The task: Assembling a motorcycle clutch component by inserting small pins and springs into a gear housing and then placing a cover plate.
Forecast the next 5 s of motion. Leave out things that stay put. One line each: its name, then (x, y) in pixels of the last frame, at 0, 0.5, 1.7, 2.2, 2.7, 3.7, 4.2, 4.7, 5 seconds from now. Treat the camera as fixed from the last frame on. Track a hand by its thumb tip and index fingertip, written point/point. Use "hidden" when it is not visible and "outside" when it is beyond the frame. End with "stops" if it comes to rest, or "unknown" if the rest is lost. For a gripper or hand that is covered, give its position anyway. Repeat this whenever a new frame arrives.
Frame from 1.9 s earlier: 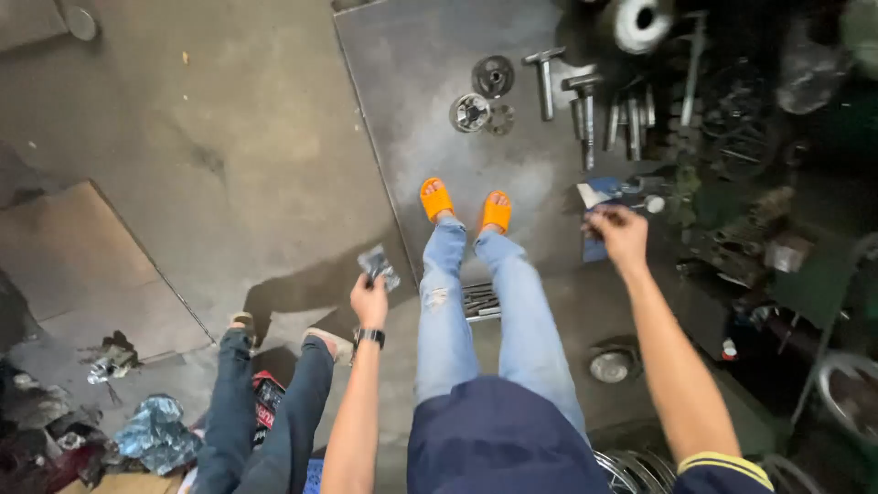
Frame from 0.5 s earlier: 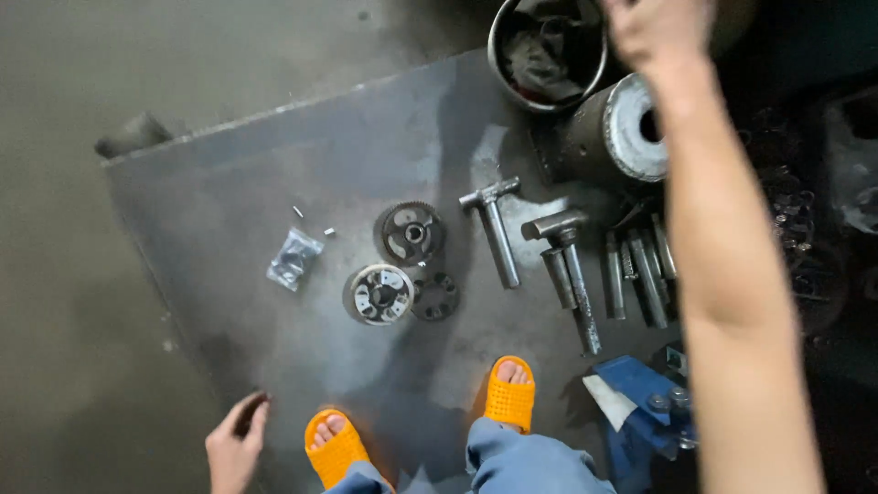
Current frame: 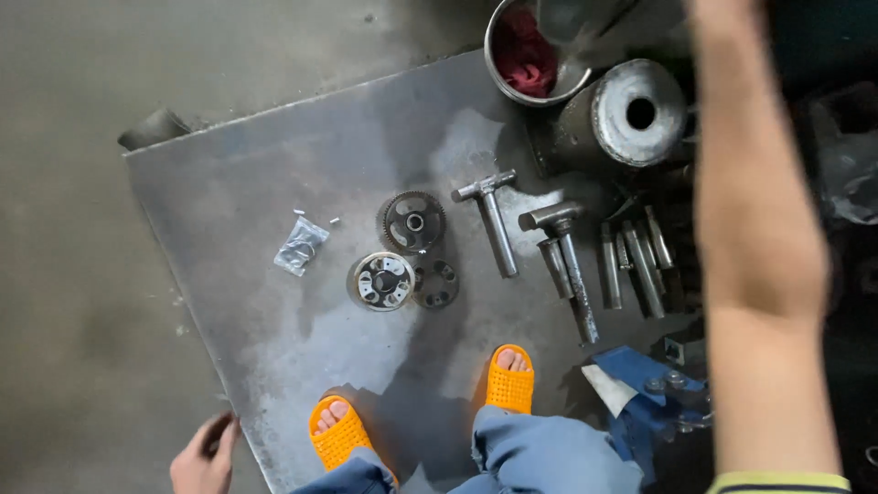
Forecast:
dark gray rag: (583, 19) (518, 71) hidden (471, 353) (366, 361) (353, 321) (376, 305) (394, 321) (405, 340)
round silver clutch housing: (384, 280) (384, 280) (383, 286) (330, 324) (308, 333) stops
left hand: (236, 424)/(232, 415) (375, 245)/(340, 182) (398, 326)/(360, 266) (350, 354)/(301, 301) (311, 377)/(280, 308) (313, 372)/(283, 313) stops
right hand: (593, 16)/(590, 19) (589, 44)/(581, 53) unknown

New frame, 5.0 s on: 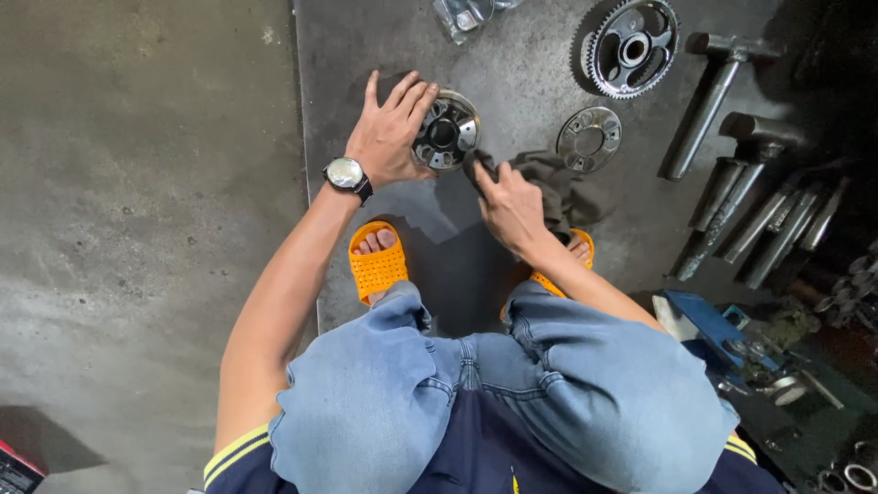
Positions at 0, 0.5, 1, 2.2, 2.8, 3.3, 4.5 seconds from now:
dark gray rag: (551, 192) (521, 192) (489, 179) (553, 216) (495, 164) (496, 188) (481, 181)
round silver clutch housing: (443, 130) (441, 124) (435, 126) (437, 126) (435, 121) (433, 122) (434, 112)
left hand: (439, 176)/(436, 86) (449, 169)/(419, 85) (438, 170)/(417, 82) (437, 178)/(430, 77) (434, 172)/(431, 73) (434, 172)/(428, 75) (431, 158)/(426, 65)
right hand: (484, 197)/(474, 164) (559, 156)/(569, 166) (486, 115)/(463, 98) (600, 200)/(612, 182) (497, 119)/(475, 109) (488, 171)/(467, 155) (494, 135)/(472, 117)

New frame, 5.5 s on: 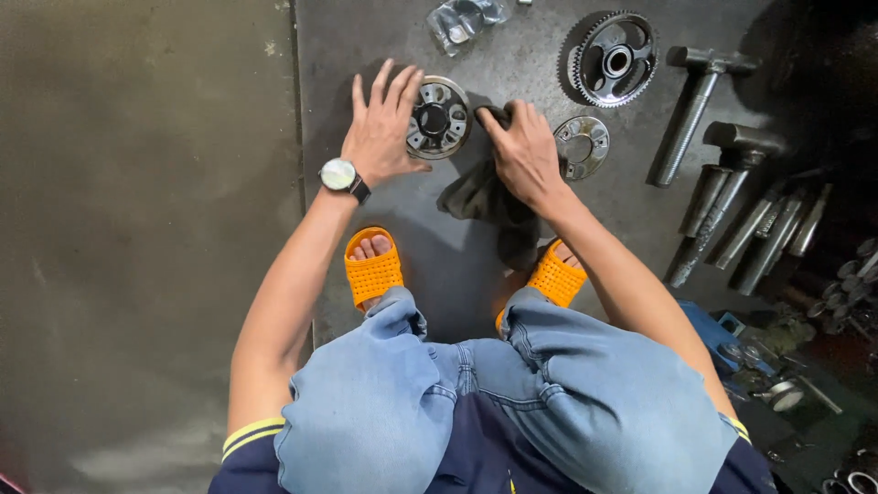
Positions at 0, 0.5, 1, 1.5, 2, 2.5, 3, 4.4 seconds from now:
dark gray rag: (487, 195) (483, 190) (483, 225) (483, 199) (485, 208) (482, 214) (520, 204) (521, 209)
round silver clutch housing: (434, 118) (433, 118) (442, 112) (444, 112) (450, 111) (451, 113) (452, 109) (463, 117)
left hand: (433, 170)/(418, 73) (427, 161)/(422, 73) (464, 159)/(407, 80) (436, 156)/(428, 68) (465, 160)/(413, 82) (446, 160)/(424, 76) (450, 159)/(424, 75) (465, 159)/(437, 82)
right hand: (504, 135)/(484, 108) (489, 148)/(468, 131) (484, 186)/(476, 173) (489, 144)/(477, 127) (502, 164)/(491, 145) (477, 170)/(469, 153) (463, 185)/(452, 164) (484, 180)/(476, 158)

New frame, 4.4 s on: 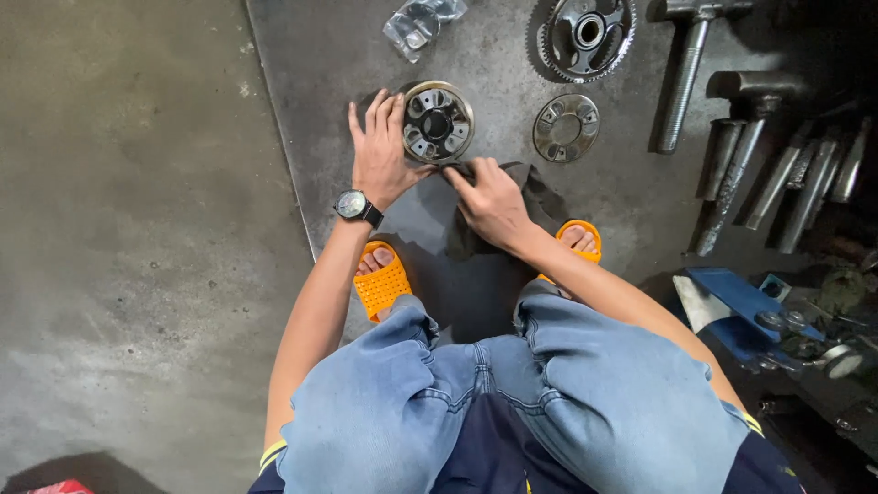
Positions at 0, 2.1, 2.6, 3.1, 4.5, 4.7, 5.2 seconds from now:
dark toothed gear: (589, 32) (589, 32) (589, 32) (546, 144) (449, 124) stops
left hand: (445, 165)/(400, 96) (430, 200)/(426, 195) (423, 190)/(423, 184) (510, 228)/(479, 129) (453, 169)/(445, 83) (461, 165)/(439, 81) (467, 155)/(432, 82)

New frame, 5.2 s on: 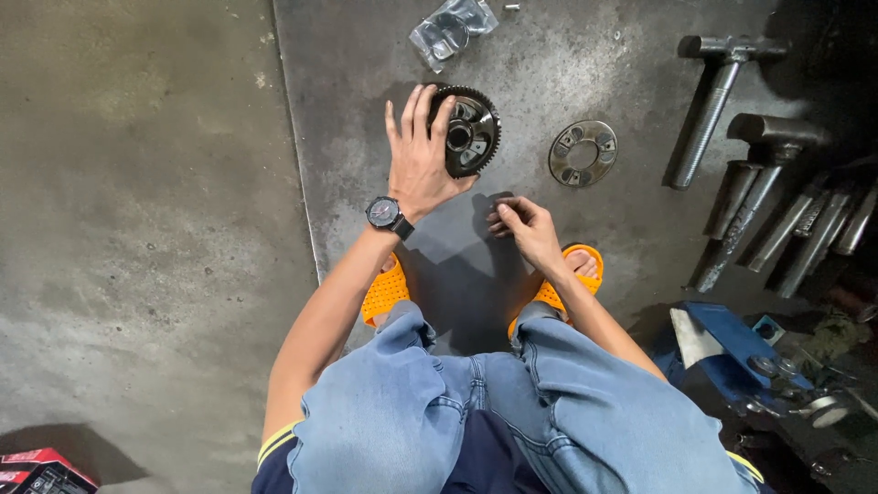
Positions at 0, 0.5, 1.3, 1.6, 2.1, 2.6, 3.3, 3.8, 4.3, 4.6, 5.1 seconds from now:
small clear plastic parts bag: (453, 30) (453, 30) (453, 30) (453, 30) (467, 21) (483, 190) (467, 194) (495, 193) (471, 216) (437, 210) (426, 216)
dark toothed gear: (460, 133) (453, 139) (460, 136) (506, 116) stops
metal cutting pliers: hidden hidden hidden hidden hidden hidden hidden hidden hidden (513, 195) (431, 183)
left hand: (478, 173)/(451, 99) (474, 180)/(417, 109) (417, 144)/(415, 126) (461, 119)/(463, 99) (468, 36)/(444, 4) (520, 209)/(511, 193) (506, 186)/(501, 191) (496, 186)/(498, 185) (464, 213)/(459, 214) (439, 213)/(433, 209) (427, 210)/(420, 213)
right hand: (501, 207)/(493, 206) (494, 198)/(501, 185) (467, 187)/(489, 97) (507, 171)/(546, 80) (577, 173)/(607, 136) (580, 222)/(596, 186) outside (714, 19)/(750, 13) unknown

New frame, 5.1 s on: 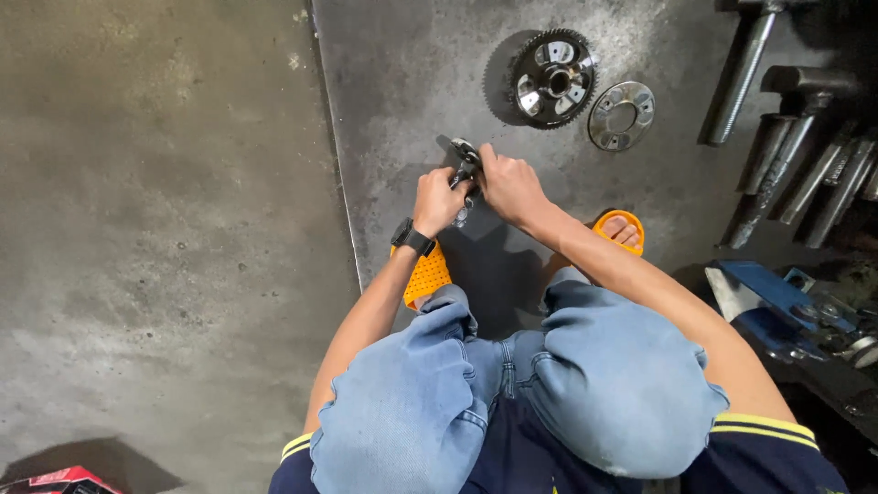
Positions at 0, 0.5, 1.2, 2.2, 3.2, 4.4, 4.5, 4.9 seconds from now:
small clear plastic parts bag: (462, 192) (435, 233) (561, 193) (515, 164) (486, 170) (476, 195) (486, 201) (516, 180)
metal cutting pliers: (468, 156) (486, 146) (593, 189) stops
black rubber dampers: hidden hidden hidden hidden (510, 164) (532, 164) stops
left hand: (468, 184)/(459, 188) (440, 220)/(437, 226) (562, 186)/(566, 161) (502, 137)/(512, 150) (454, 138)/(464, 148) (469, 197)/(475, 192) (477, 200)/(481, 194) (452, 174)/(459, 172)
right hand: (482, 174)/(486, 162) (490, 162)/(496, 153) (575, 174)/(576, 157) (511, 152)/(517, 149) (537, 169)/(536, 171) (531, 207)/(540, 162) (525, 204)/(526, 164) (537, 184)/(539, 181)

